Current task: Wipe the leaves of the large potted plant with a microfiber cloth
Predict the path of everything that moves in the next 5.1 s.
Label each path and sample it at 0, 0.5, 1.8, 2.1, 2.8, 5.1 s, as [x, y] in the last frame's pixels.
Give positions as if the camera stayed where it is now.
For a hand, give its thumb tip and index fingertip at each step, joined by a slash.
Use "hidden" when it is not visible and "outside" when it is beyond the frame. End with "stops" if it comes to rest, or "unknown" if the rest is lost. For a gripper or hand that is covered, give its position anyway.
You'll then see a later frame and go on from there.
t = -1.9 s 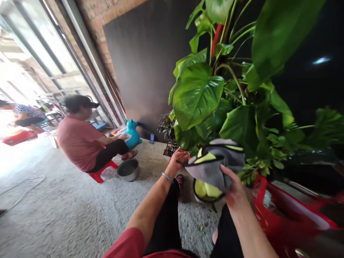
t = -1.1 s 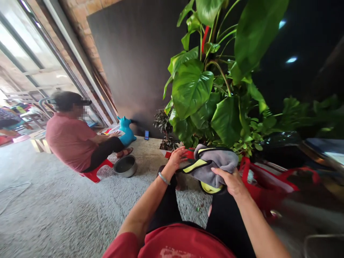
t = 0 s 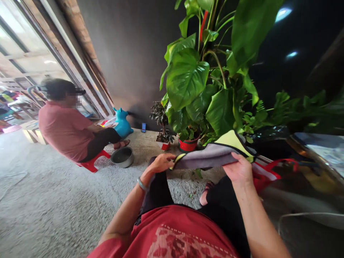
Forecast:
gray and yellow microfiber cloth: [214, 155] [204, 168] [205, 156] [196, 160] [193, 159] [190, 176]
left hand: [176, 162]/[177, 158] [186, 163]/[186, 161] [177, 153]/[176, 150] [180, 152]/[180, 152] unknown
right hand: [230, 153]/[232, 146] [229, 152]/[222, 153] unknown

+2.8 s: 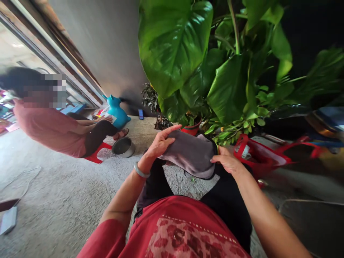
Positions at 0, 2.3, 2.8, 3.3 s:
gray and yellow microfiber cloth: [191, 154] [188, 176] [218, 146] [212, 143]
right hand: [210, 159]/[209, 152] [197, 177]/[192, 151] [223, 143]/[222, 139] [222, 137]/[221, 128]

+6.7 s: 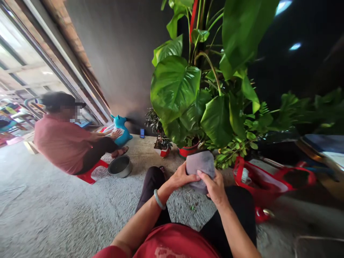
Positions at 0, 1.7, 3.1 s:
gray and yellow microfiber cloth: [200, 168] [177, 156] [278, 83]
left hand: [202, 179]/[199, 165] [169, 143]/[165, 139] unknown
right hand: [199, 169]/[199, 168] [179, 151]/[183, 151] [247, 112]/[280, 93]

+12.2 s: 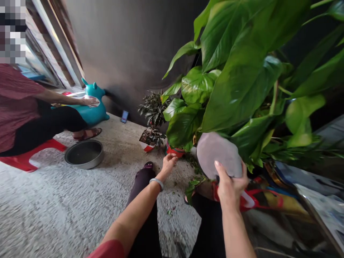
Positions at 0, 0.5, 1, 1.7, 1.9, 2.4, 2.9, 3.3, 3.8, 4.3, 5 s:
gray and yellow microfiber cloth: [218, 155] [212, 159] [220, 174] [234, 200] [313, 192] [235, 197] [193, 160] [236, 210] [318, 179] [319, 175] [256, 210]
left hand: [178, 157]/[176, 156] [174, 147]/[174, 149] [185, 168]/[186, 167] [156, 178]/[158, 175] [155, 179]/[156, 175] [150, 181]/[152, 175] [150, 181]/[151, 176] [151, 179]/[152, 174] [230, 158]/[224, 153] [231, 160]/[228, 157] unknown

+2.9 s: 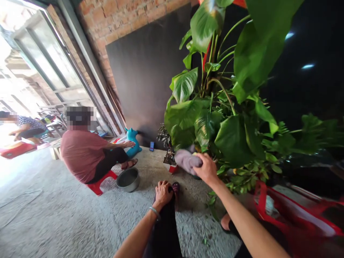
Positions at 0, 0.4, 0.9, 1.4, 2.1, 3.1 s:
gray and yellow microfiber cloth: [187, 161] [236, 202] [276, 153] [283, 150] [242, 193] [219, 189]
left hand: [171, 191]/[172, 188] [171, 189]/[173, 186] [228, 158]/[224, 155] [227, 159]/[225, 157] unknown
right hand: [196, 164]/[191, 156] [247, 206]/[248, 204] [275, 168]/[289, 155] [274, 168]/[282, 155] [250, 194]/[248, 178] [221, 201]/[222, 192]

